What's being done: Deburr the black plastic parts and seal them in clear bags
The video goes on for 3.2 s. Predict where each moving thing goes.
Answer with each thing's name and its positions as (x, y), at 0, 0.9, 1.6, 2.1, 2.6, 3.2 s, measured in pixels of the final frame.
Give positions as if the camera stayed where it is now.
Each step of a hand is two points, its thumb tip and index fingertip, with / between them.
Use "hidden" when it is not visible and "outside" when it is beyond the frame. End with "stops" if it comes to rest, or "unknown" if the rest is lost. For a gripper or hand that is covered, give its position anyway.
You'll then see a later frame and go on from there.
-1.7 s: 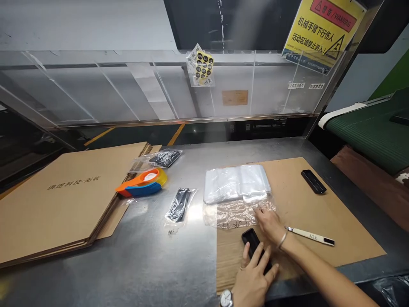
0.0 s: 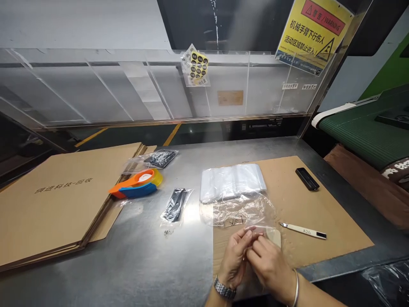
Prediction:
black plastic shell: (254, 250) (254, 250) (254, 250) (260, 271) (250, 280) (238, 275)
small clear plastic bag: (252, 235) (254, 304) (240, 301) (224, 239) (225, 247) (226, 264)
right hand: (250, 256)/(248, 262) outside (252, 299)/(250, 301) (267, 271)/(272, 284) (262, 278)/(264, 290) (253, 277)/(247, 256)

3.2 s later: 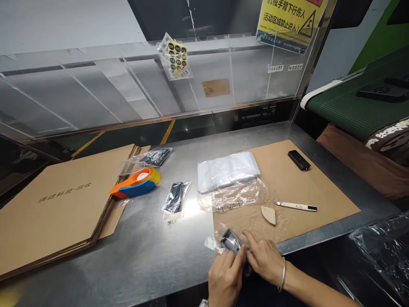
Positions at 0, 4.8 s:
right hand: (249, 249)/(244, 233) (301, 172)/(295, 169)

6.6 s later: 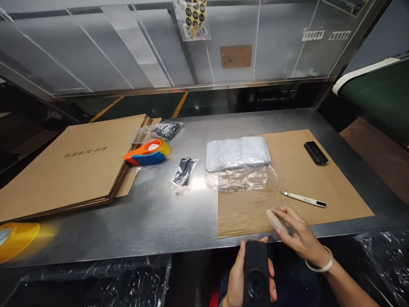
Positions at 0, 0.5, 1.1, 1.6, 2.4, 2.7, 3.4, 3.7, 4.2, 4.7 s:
black plastic shell: (256, 275) (267, 297) (266, 294) (262, 289) (259, 286) (258, 286) (263, 297) (266, 303) outside (267, 306)
beige wedge-shaped pad: (276, 222) (272, 276) (269, 262) (276, 264) (282, 241) (281, 263) (275, 281) (273, 280) (268, 289) (265, 286)
left hand: (244, 241)/(271, 239) (256, 258)/outside (253, 255)/(279, 303) (252, 255)/(278, 296) (249, 250)/(274, 249) (245, 250)/(264, 245) (257, 256)/(285, 282) (264, 259)/outside (272, 265)/outside (269, 260)/outside
right hand: (278, 228)/(271, 212) (288, 302)/(266, 279) (284, 286)/(266, 264) (283, 280)/(262, 257) (290, 252)/(273, 232) (293, 280)/(273, 260) (281, 298)/(266, 289) (283, 301)/(270, 294) (281, 303)/(277, 301) (276, 298)/(265, 294)

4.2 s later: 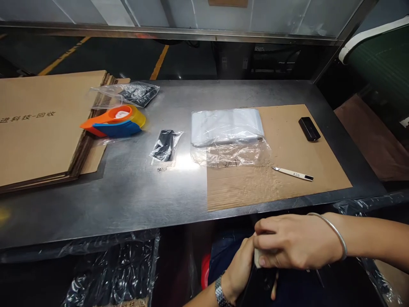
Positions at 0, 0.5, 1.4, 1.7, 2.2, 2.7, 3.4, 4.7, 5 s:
black plastic shell: (262, 276) (260, 274) (241, 240) (240, 241) (251, 249) (231, 227) hidden (246, 241) (243, 240)
beige wedge-shaped pad: (259, 255) (257, 253) (265, 211) (266, 216) (250, 214) (251, 247) (242, 246) (252, 199) (256, 203)
left hand: (262, 233)/(276, 274) (259, 229)/(275, 270) (223, 210)/(241, 197) (223, 211)/(242, 197) (237, 214)/(263, 247) (214, 204)/(225, 192) unknown
right hand: (272, 266)/(267, 264) (267, 262)/(255, 259) (270, 219)/(260, 202) (271, 222)/(260, 206) (257, 224)/(241, 212) (260, 261)/(239, 248) (247, 256)/(230, 244) (255, 206)/(245, 193) (257, 207)/(250, 194)

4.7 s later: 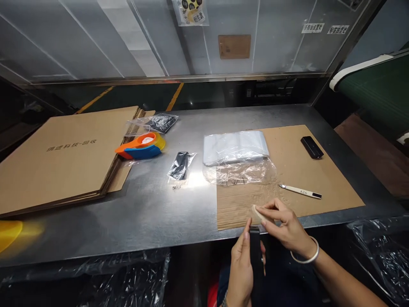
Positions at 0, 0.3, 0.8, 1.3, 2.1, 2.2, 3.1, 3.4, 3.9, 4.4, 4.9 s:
black plastic shell: (257, 260) (254, 259) (257, 257) (255, 256) (258, 253) (257, 253) (255, 254) (251, 251) (242, 254) stops
beige wedge-shaped pad: (261, 215) (264, 220) (260, 235) (258, 235) (259, 214) (260, 214) (269, 222) (262, 247) (274, 197) stops
right hand: (264, 223)/(254, 209) (266, 224)/(258, 211) (264, 252)/(251, 235) (258, 249)/(246, 232) (261, 231)/(249, 216) (264, 219)/(254, 206) (273, 228)/(264, 214) (268, 262)/(259, 239) (271, 202)/(267, 191) (297, 193)/(295, 187) (297, 199)/(296, 199)

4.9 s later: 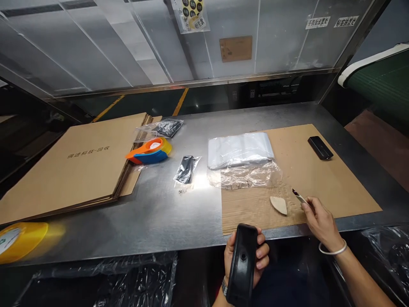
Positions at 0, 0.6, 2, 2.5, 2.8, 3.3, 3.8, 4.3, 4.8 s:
black plastic shell: (243, 263) (240, 246) (226, 236) (225, 237) (224, 238) (215, 242) (211, 251) (209, 257) (217, 241)
cream utility knife: (305, 203) (284, 244) (252, 270) (252, 270) (252, 270) (250, 268) (248, 269) (248, 268) (262, 249)
left hand: (235, 231)/(259, 232) (231, 219)/(245, 211) (204, 229)/(219, 207) (204, 230)/(218, 207) (201, 235)/(216, 209) (187, 254)/(201, 216) (183, 274)/(191, 227) (177, 280)/(185, 234) (191, 235)/(207, 212)
right hand: (304, 205)/(302, 204) (281, 248)/(272, 236) (260, 275)/(269, 296) (259, 276)/(267, 294) (257, 275)/(266, 296) (262, 278)/(255, 273) (269, 281)/(252, 260) (271, 279)/(251, 260) (275, 257)/(257, 239)

